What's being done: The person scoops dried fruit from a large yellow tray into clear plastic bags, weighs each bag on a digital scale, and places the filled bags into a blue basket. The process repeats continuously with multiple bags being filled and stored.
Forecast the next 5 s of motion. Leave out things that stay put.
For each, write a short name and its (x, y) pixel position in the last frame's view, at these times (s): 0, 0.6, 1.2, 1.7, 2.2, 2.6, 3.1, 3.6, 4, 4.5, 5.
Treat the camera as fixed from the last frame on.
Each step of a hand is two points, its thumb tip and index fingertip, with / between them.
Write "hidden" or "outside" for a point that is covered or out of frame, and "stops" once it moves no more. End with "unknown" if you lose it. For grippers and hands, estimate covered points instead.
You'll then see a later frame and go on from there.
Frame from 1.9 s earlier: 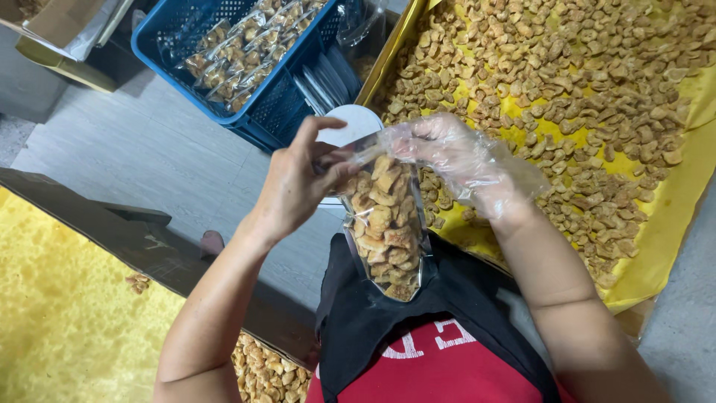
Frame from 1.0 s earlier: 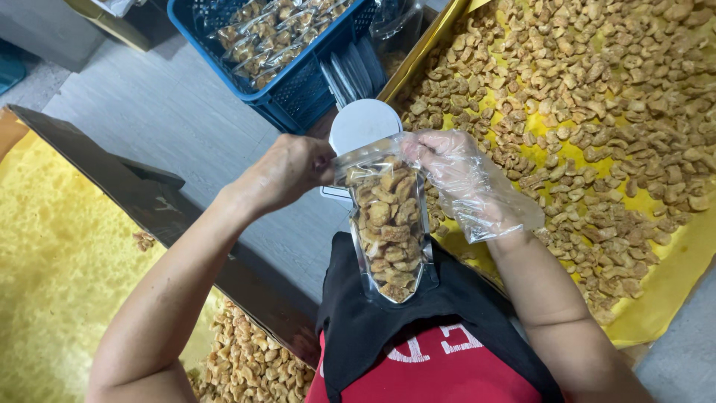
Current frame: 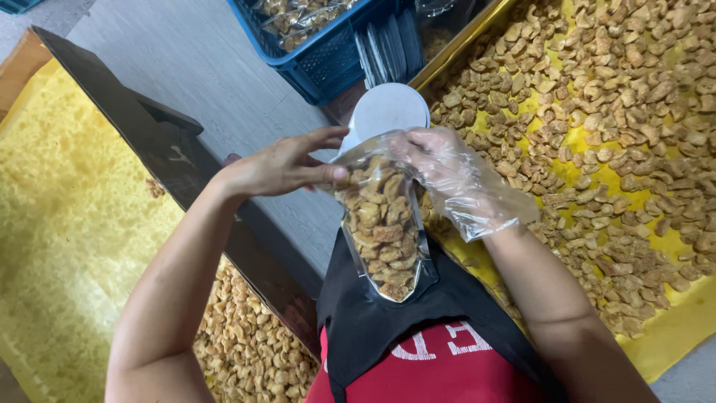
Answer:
clear bag of dried fruit: (383, 222) outside outside outside outside outside hidden hidden hidden hidden hidden
clear silver-backed plastic pouch: hidden hidden hidden hidden (376, 98) (352, 76) (265, 192) (273, 267) outside (209, 374) (211, 366)
left hand: (338, 178)/(343, 154) outside outside (370, 90)/(363, 102) (379, 97)/(382, 100) (344, 70)/(342, 77) (240, 177)/(245, 194) (253, 264)/(263, 265) outside (230, 358)/(229, 360) (226, 357)/(227, 360)
right hand: (392, 144)/(382, 151) (446, 74)/(442, 77) (450, 125)/(448, 138) (429, 94)/(433, 101) (462, 117)/(458, 116) (456, 102)/(452, 101) (238, 150)/(202, 129) (231, 272)/(199, 262) (153, 319)/(153, 307) (177, 402)/(198, 388) (197, 366)/(219, 358)

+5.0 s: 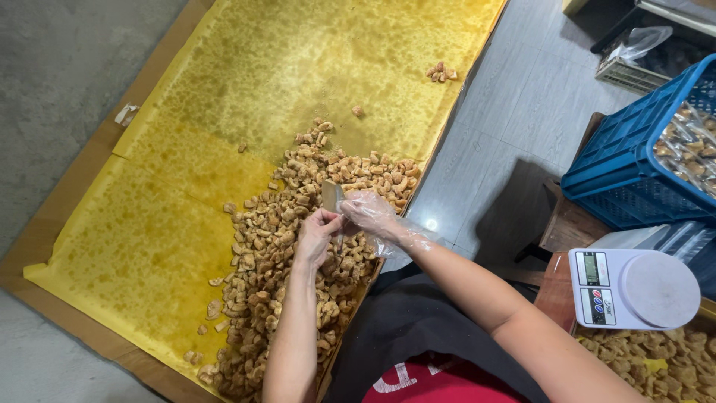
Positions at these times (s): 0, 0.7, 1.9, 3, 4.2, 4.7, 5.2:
clear silver-backed plastic pouch: (335, 208) (349, 183) (333, 226) (337, 215) (341, 218) stops
left hand: (341, 216)/(338, 217) (347, 214)/(349, 206) (289, 242)/(273, 228) (302, 231)/(304, 226) (294, 237)/(299, 234) (291, 236)/(297, 231) (294, 238)/(291, 229)
right hand: (342, 201)/(347, 214) (352, 209)/(349, 210) (343, 229)/(332, 217) (358, 213)/(351, 215) (374, 208)/(367, 207) (374, 205)/(367, 202) (379, 200)/(370, 197)

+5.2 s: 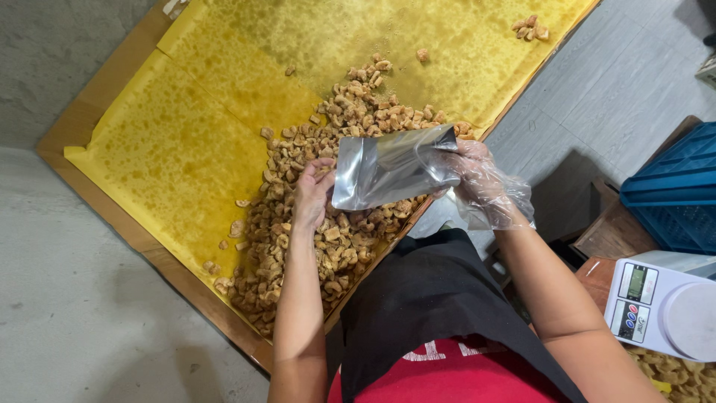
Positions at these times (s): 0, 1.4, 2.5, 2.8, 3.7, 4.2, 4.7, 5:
clear silver-backed plastic pouch: (394, 168) (412, 153) (261, 113) (273, 126) (277, 118) (273, 129) (282, 145) (285, 153)
left hand: (334, 175)/(332, 165) (333, 161)/(350, 152) (252, 129)/(246, 101) (260, 147)/(252, 122) (266, 140)/(259, 114) (263, 148)/(257, 124) (266, 165)/(264, 136) (272, 177)/(268, 143)
right hand: (440, 158)/(429, 153) (479, 152)/(461, 143) (343, 103)/(343, 100) (334, 105)/(334, 97) (316, 52)/(322, 33) (366, 135)/(363, 125) (379, 121)/(380, 133) (361, 108)/(363, 123)

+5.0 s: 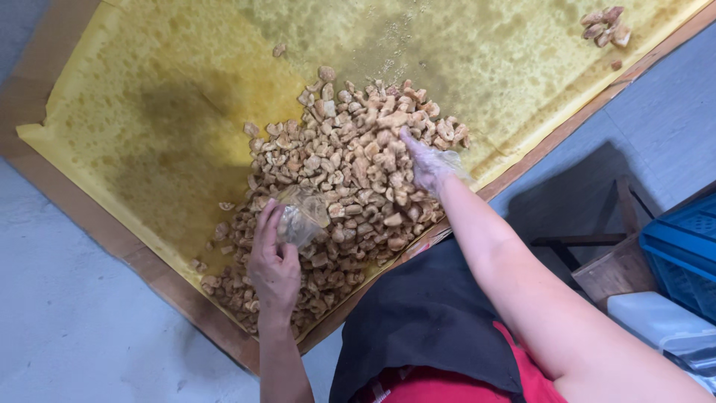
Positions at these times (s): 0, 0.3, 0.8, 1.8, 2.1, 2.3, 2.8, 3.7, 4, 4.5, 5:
clear silver-backed plastic pouch: (300, 217) (324, 217) (391, 190) (325, 236) (290, 247) (297, 241) (301, 238) (411, 179) (411, 185) (359, 214) (333, 207)
handful of dried fruit: (392, 151) (405, 163) (419, 162) hidden hidden hidden hidden hidden hidden hidden hidden
handful of dried fruit: hidden hidden hidden hidden hidden hidden (390, 168) (424, 166) hidden hidden hidden
left hand: (282, 248)/(279, 205) (318, 238)/(308, 206) (393, 210)/(360, 167) (321, 266)/(298, 232) (288, 273)/(266, 243) (295, 266)/(274, 235) (301, 263)/(277, 232) (419, 198)/(385, 155) (415, 200)/(386, 159) (352, 234)/(349, 199) (325, 226)/(319, 190)
right hand: (401, 131)/(399, 137) (427, 124)/(401, 134) (456, 123)/(409, 129) (383, 106)/(397, 82) (351, 189)/(348, 149) (379, 189)/(367, 155) (384, 185)/(375, 165) (444, 173)/(440, 141) (446, 170)/(436, 132) (457, 113)/(492, 92) (395, 173)/(397, 144)

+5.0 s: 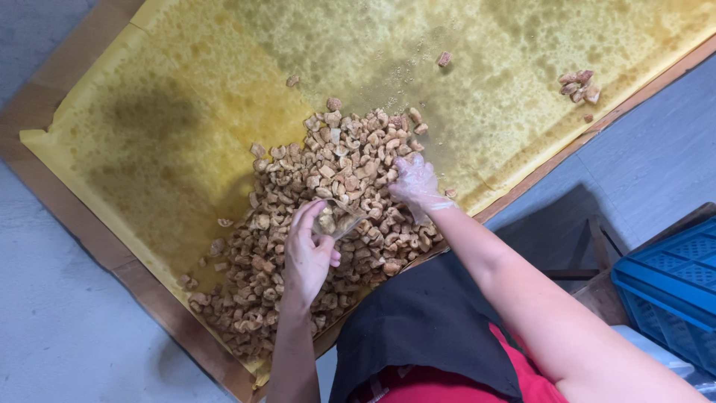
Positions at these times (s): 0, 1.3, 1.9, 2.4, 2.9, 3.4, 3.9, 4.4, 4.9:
clear silver-backed plastic pouch: (335, 221) (400, 211) (375, 222) (380, 223) (371, 233) (370, 229) (441, 243) outside outside
handful of dried fruit: (401, 171) (439, 195) (438, 196) (417, 199) hidden hidden hidden hidden hidden
left hand: (326, 240)/(321, 204) (396, 222)/(385, 183) (373, 237)/(365, 199) (366, 243)/(367, 205) (357, 242)/(357, 210) (357, 242)/(359, 207) (432, 257)/(453, 229) outside outside
right hand: (393, 190)/(396, 163) (436, 182)/(456, 167) (424, 199)/(431, 165) (399, 206)/(390, 189) (445, 169)/(440, 163) (481, 181)/(482, 162) (572, 285)/(573, 275) outside outside

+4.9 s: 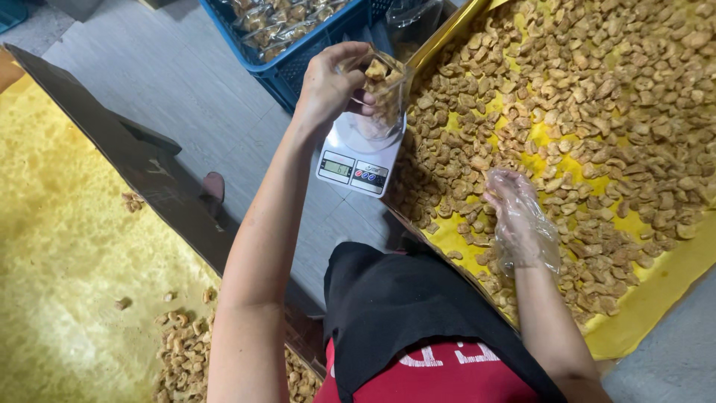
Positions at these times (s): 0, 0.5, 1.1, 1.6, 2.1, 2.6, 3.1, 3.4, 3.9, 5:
clear silver-backed plastic pouch: (378, 98) (396, 109) (396, 109) (396, 109) (396, 109) (396, 109) (396, 109) (399, 105) (419, 62) (363, 111)
left hand: (362, 79)/(368, 48) (368, 288)/(375, 266) (332, 222)/(344, 233) (393, 73)/(410, 68) (403, 69)/(412, 57) (207, 288)/(201, 276) (283, 171)/(268, 137) (389, 119)/(389, 99) (397, 18)/(382, 23) (245, 278)/(212, 258)
right hand: (496, 181)/(500, 173) (476, 171)/(481, 164) (466, 172)/(470, 164) (486, 185)/(493, 173) (486, 186)/(493, 176) (496, 169)/(505, 163) (468, 169)/(475, 164) (461, 193)/(466, 183) (447, 141)/(436, 135) (402, 148)/(382, 141)

